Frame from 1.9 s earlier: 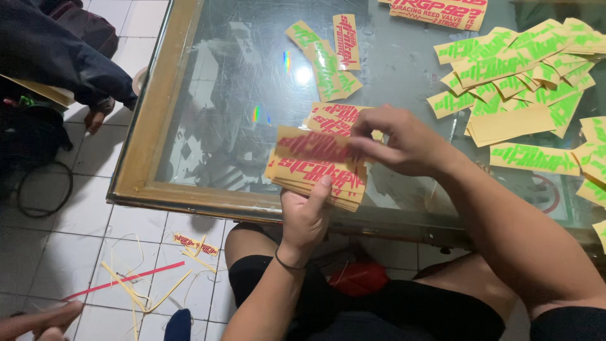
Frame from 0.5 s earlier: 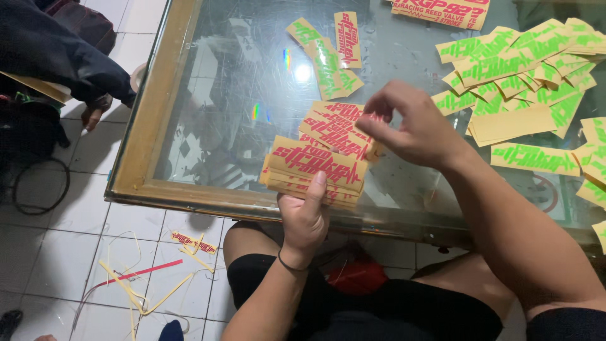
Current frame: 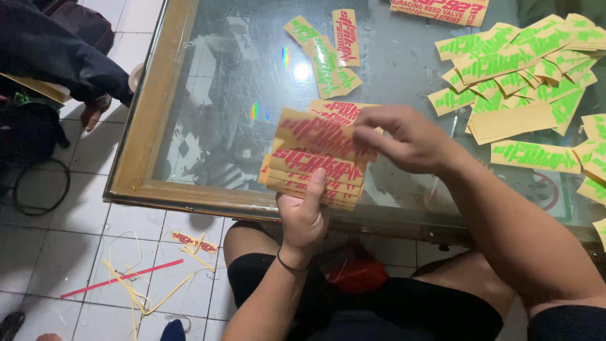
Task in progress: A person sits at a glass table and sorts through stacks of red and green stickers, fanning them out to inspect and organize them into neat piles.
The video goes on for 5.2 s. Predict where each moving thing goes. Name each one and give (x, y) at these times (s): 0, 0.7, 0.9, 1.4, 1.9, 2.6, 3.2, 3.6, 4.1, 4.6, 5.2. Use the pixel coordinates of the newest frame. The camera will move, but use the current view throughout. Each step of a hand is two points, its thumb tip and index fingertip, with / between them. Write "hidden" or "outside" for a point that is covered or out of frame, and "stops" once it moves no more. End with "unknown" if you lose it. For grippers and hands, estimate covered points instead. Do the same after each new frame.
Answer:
red-print yellow sticker: hidden hidden (316, 154) (325, 105) (325, 67) (324, 57) stops
left hand: (313, 177)/(305, 158) (316, 175)/(306, 154) (314, 176)/(306, 156) (326, 176)/(321, 157) (311, 177)/(300, 157) (324, 182)/(313, 155) (312, 177)/(302, 157) (317, 178)/(310, 162) (314, 175)/(303, 157) (316, 176)/(307, 159) (323, 178)/(315, 157)
right hand: (360, 136)/(353, 152) (353, 142)/(354, 156) (349, 151)/(356, 160) (352, 101)/(355, 115) (349, 108)/(352, 114) (352, 126)/(350, 138) (358, 133)/(349, 136) (348, 139)/(349, 147) (344, 155)/(347, 153) (359, 123)/(362, 134) (358, 118)/(360, 137)

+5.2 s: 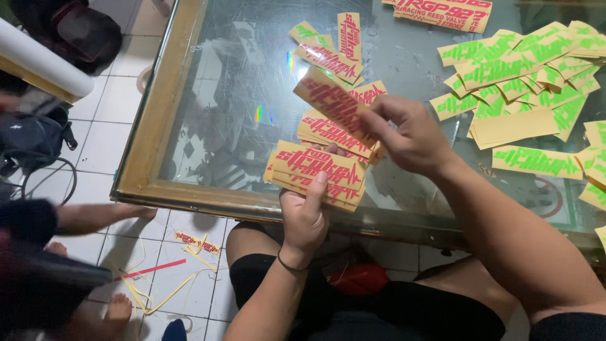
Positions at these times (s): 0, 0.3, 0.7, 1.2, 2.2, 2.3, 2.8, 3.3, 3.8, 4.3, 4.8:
left hand: (326, 178)/(319, 157) (317, 178)/(311, 159) (329, 179)/(321, 155) (321, 172)/(310, 156) (326, 176)/(317, 154) (327, 177)/(318, 155) (321, 184)/(319, 170) (315, 178)/(307, 160) (327, 175)/(319, 154) (326, 176)/(323, 155) (321, 171)/(313, 153)
right hand: (362, 120)/(364, 139) (359, 124)/(367, 116) (366, 120)/(366, 138) (342, 169)/(357, 161) (365, 122)/(366, 135) (364, 121)/(366, 123) (350, 148)/(359, 155) (358, 134)/(359, 129) (369, 122)/(371, 133) (365, 126)/(366, 139) (348, 156)/(348, 157)

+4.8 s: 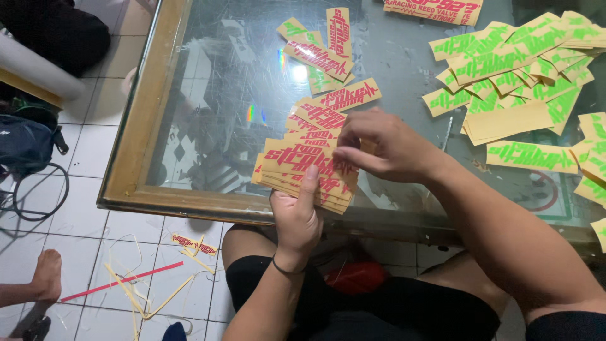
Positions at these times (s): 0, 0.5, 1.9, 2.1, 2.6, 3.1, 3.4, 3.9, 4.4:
left hand: (311, 173)/(302, 154) (307, 174)/(301, 157) (312, 178)/(306, 152) (315, 178)/(314, 153) (311, 173)/(312, 158) (312, 173)/(310, 154) (310, 182)/(306, 164) (308, 175)/(308, 158) (319, 179)/(310, 153)
right hand: (337, 157)/(338, 157) (344, 140)/(349, 127) (337, 103)/(345, 105) (342, 113)/(337, 114) (342, 159)/(341, 168) (360, 120)/(370, 105) (344, 150)/(345, 155) (342, 158)/(345, 154) (363, 121)/(363, 132)

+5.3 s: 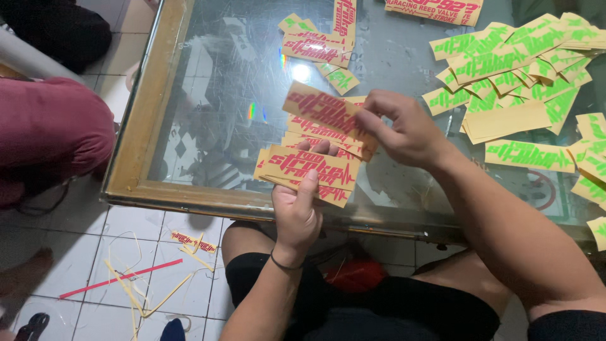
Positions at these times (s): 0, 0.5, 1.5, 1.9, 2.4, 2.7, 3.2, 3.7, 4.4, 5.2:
left hand: (320, 177)/(312, 151) (310, 177)/(314, 165) (317, 177)/(309, 149) (311, 176)/(316, 164) (319, 176)/(314, 152) (312, 172)/(313, 155) (311, 173)/(315, 161) (307, 177)/(310, 150) (295, 177)/(306, 149) (298, 173)/(305, 148)
right hand: (359, 117)/(360, 134) (342, 156)/(349, 156) (360, 116)/(367, 125) (343, 152)/(349, 155) (357, 122)/(360, 126) (341, 147)/(343, 146) (343, 146)/(345, 153) (358, 114)/(366, 99) (356, 119)/(366, 107) (347, 140)/(351, 134)

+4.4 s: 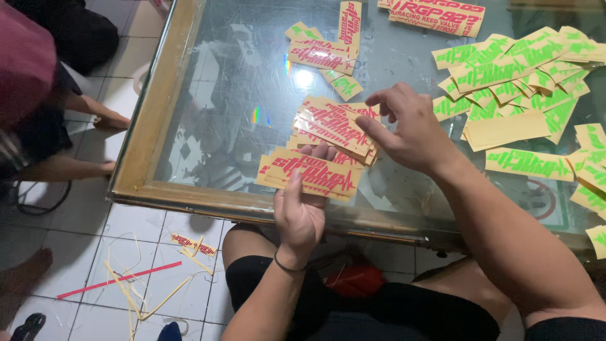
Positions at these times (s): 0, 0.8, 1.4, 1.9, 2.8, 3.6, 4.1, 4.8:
left hand: (300, 180)/(310, 153) (303, 176)/(310, 152) (303, 175)/(307, 152) (300, 175)/(302, 151) (298, 180)/(298, 151) (261, 188)/(302, 154) stops
right hand: (361, 125)/(370, 113) (352, 145)/(355, 139) (352, 150)/(357, 166) (352, 148)/(358, 170) (348, 155)/(351, 168) (362, 120)/(371, 110) (363, 116)/(363, 124) (357, 124)/(355, 113)

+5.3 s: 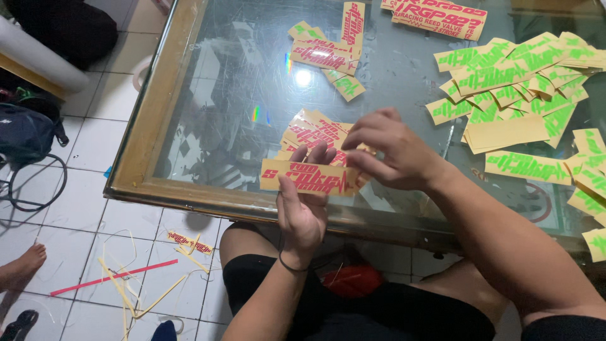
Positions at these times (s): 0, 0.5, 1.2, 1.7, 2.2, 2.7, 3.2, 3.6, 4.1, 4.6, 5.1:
red-print yellow sticker: (309, 178) (311, 167) (350, 68) (323, 54) (264, 5) (278, 15) stops
small pile of red and green stickers: (329, 53) (329, 53) (329, 53) (331, 48) (272, 4) (283, 9) stops
bunch of green-print stickers: (501, 70) (501, 70) (501, 70) (501, 70) (501, 70) (501, 70) (501, 70) (508, 81) (509, 70) (511, 52) (462, 41)
left hand: (281, 184)/(305, 152) (277, 196)/(302, 159) (285, 188)/(257, 153) (292, 179)/(274, 152) (290, 186)/(279, 165) (288, 187)/(278, 166) (294, 189)/(289, 171) (297, 189)/(293, 171) stops
right hand: (348, 160)/(346, 158) (349, 162)/(351, 169) (395, 89)/(392, 103) (325, 80)/(352, 62) (269, 27)/(274, 3) (415, 49)/(408, 32) (469, 107)/(468, 45) (470, 102)/(477, 72) (474, 95)/(492, 92) (511, 68)/(503, 62) (451, 59)/(448, 55)

